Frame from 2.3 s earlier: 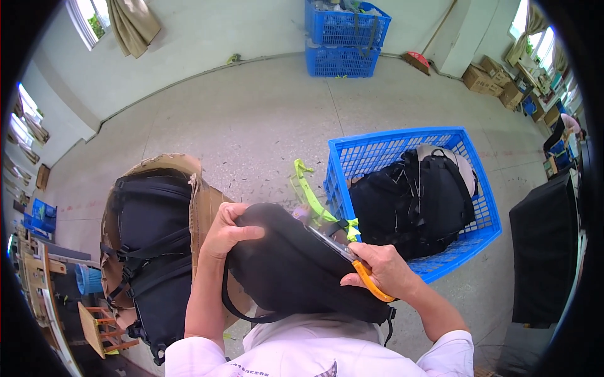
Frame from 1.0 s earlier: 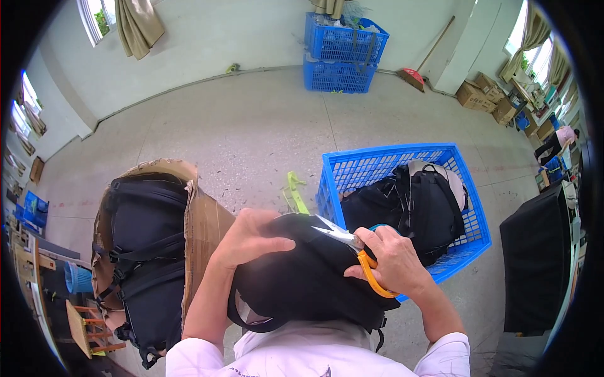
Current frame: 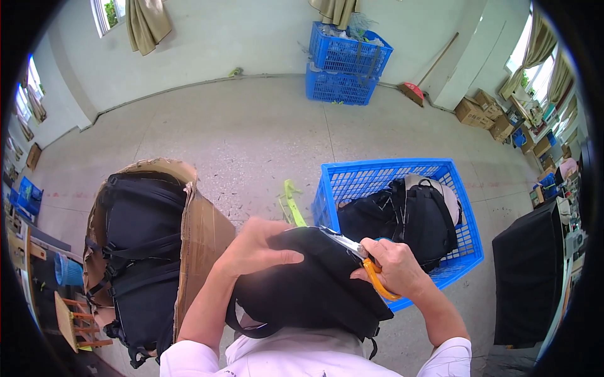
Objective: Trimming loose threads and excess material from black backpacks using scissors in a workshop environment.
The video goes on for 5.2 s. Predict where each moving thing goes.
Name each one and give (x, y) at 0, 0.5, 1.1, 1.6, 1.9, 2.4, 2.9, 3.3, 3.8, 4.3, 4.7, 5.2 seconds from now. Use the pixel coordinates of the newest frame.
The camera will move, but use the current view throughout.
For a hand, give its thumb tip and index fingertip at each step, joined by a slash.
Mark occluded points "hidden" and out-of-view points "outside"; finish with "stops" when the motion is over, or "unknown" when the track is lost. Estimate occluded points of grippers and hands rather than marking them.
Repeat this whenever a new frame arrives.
orange and teal scissors: (364, 253) (367, 253) (366, 231) (431, 239) (403, 259) (376, 259) (378, 262) (376, 261) (384, 266) (390, 252) (364, 254) (388, 246)
black backpack panel with pale lining: (307, 283) (310, 285) (305, 275) (321, 206) (287, 257) (301, 277) (301, 279) (301, 280) (300, 283) (300, 283) (297, 275) (302, 270)
left hand: (303, 261)/(299, 245) (305, 266)/(305, 245) (275, 241)/(264, 205) (237, 194)/(239, 173) (263, 228)/(268, 215) (283, 252)/(288, 240) (280, 256)/(283, 245) (285, 259)/(289, 248) (289, 262)/(295, 249) (308, 265)/(312, 251) (266, 253)/(261, 232) (236, 232)/(227, 215)
right hand: (352, 279)/(364, 248) (355, 279)/(364, 250) (349, 257)/(347, 225) (391, 255)/(406, 221) (378, 287)/(389, 249) (363, 293)/(374, 254) (369, 284)/(378, 257) (368, 283)/(379, 259) (374, 285)/(384, 263) (373, 281)/(379, 244) (355, 271)/(354, 246) (381, 288)/(382, 242)

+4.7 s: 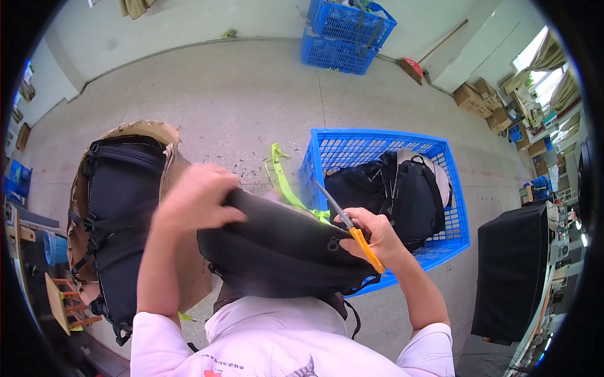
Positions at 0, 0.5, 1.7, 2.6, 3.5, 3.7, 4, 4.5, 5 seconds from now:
orange and teal scissors: (352, 229) (379, 222) (367, 226) (347, 224) (338, 233) (337, 233) (334, 234) (321, 235) (311, 228)
black backpack panel with pale lining: (278, 248) (284, 242) (279, 243) (273, 246) (267, 253) (266, 255) (265, 256) (261, 259) (261, 258)
left hand: (246, 222)/(241, 198) (214, 197)/(205, 179) (211, 201)/(204, 185) (212, 211)/(203, 195) (209, 224)/(198, 206) (208, 225)/(198, 207) (209, 226)/(198, 209) stops
right hand: (342, 246)/(341, 219) (368, 268)/(373, 217) (362, 255)/(369, 225) (343, 257)/(347, 217) (336, 267)/(339, 230) (333, 263)/(340, 233) (333, 270)/(337, 230) (319, 266)/(325, 234) (310, 265)/(312, 223)

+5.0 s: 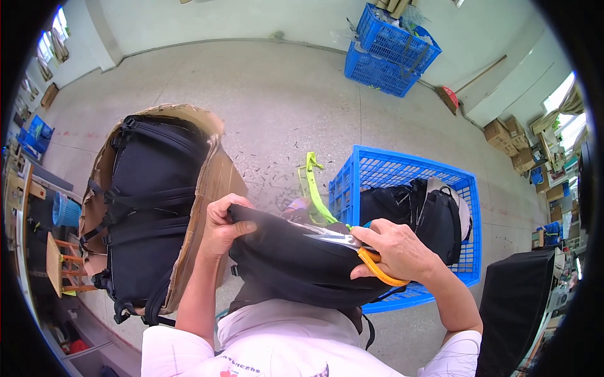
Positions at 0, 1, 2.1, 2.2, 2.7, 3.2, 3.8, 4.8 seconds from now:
orange and teal scissors: (357, 243) (402, 217) (372, 253) (375, 253) (368, 240) (372, 237) (376, 233) (401, 194)
black backpack panel with pale lining: (302, 266) (314, 258) (318, 273) (319, 275) (319, 271) (316, 267) (305, 258) (91, 169)
left hand: (258, 228)/(249, 210) (257, 219)/(248, 201) (325, 249)/(329, 239) (328, 252)/(329, 248) (322, 242)/(325, 238) (275, 232)/(277, 217) (241, 235)/(247, 214) (39, 201)/(39, 190)
right hand: (351, 278)/(358, 238) (387, 238)/(390, 214) (358, 272)/(360, 239) (360, 272)/(363, 239) (357, 265)/(359, 230) (359, 264)/(361, 230) (362, 256)/(366, 223) (383, 194)/(394, 178)

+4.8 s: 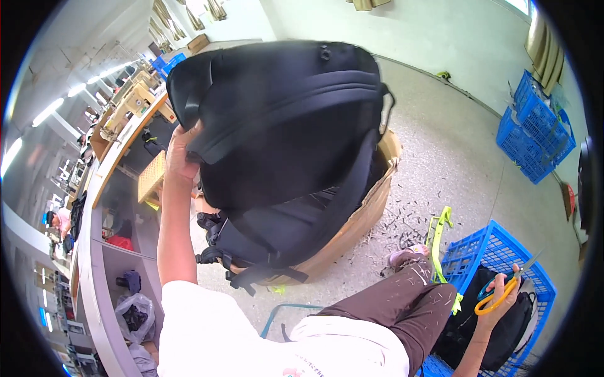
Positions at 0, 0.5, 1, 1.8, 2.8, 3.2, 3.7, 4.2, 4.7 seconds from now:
orange and teal scissors: (512, 281) (500, 281) (490, 290) (490, 309) (494, 333) (503, 309) (479, 308) (419, 316) (476, 339)
black backpack panel with pale lining: (278, 127) (260, 159) (314, 230) (256, 188) hidden hidden hidden hidden hidden
black backpack panel with straps: (512, 330) (512, 330) (512, 330) (512, 330) (512, 330) (511, 317) (522, 296) (480, 248) (466, 314)
left hand: (199, 122)/(202, 112) (191, 159)/(193, 146) (265, 262)/(279, 258) (178, 184)/(169, 168) (362, 284)/(371, 272) (413, 241)/(416, 241) (477, 224)/(475, 209) (460, 202)/(465, 185) (434, 206)/(439, 192)
right hand: (502, 275)/(514, 264) (487, 277)/(500, 265) (477, 289)/(491, 277) (477, 304)/(490, 295) (492, 333)/(500, 331) (501, 312)/(508, 310) (477, 310)/(490, 299) (411, 316)/(433, 303) (460, 347)/(480, 324)

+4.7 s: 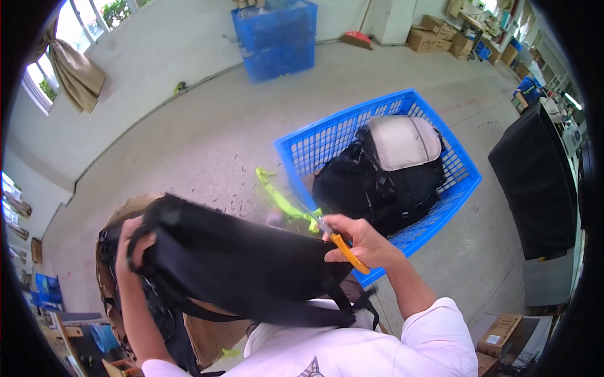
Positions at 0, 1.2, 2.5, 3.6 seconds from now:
orange and teal scissors: (333, 235) (342, 233) (272, 210) (281, 201)
left hand: (155, 236)/(160, 217) (178, 233)/(179, 222) (197, 234)/(198, 231) (205, 237)/(211, 225)
right hand: (325, 259)/(321, 224) (335, 270)/(335, 226) (272, 251)/(268, 203) (284, 236)/(284, 199)

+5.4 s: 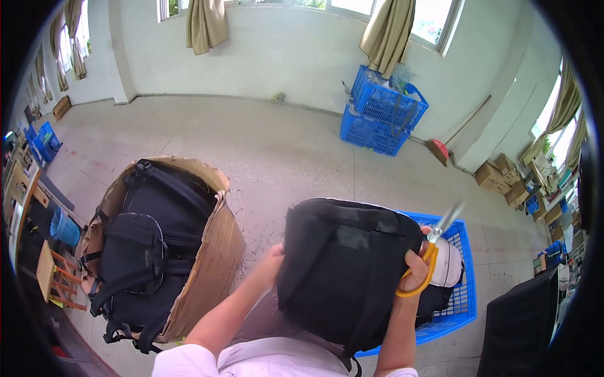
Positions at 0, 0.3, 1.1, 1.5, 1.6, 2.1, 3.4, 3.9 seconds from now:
orange and teal scissors: (431, 243) (406, 283) (391, 276) (397, 278) (392, 277) (393, 280) (402, 294) (403, 292)
black backpack panel with straps: (347, 270) (320, 248) (318, 290) (319, 291) (320, 293) (322, 298) stops
left hand: (296, 251)/(302, 238) (292, 216)/(301, 205) (316, 275)/(325, 264) (318, 277)/(326, 266) (321, 280)/(331, 269) (329, 289)/(340, 274) (266, 260)/(264, 248) (272, 256)/(271, 245)
right hand: (405, 257)/(416, 229) (397, 280)/(405, 264) (380, 306)/(392, 273) (388, 298)/(398, 275) (386, 296)/(398, 274) (389, 300)/(398, 275) (387, 320)/(397, 286) (398, 323)/(405, 290)

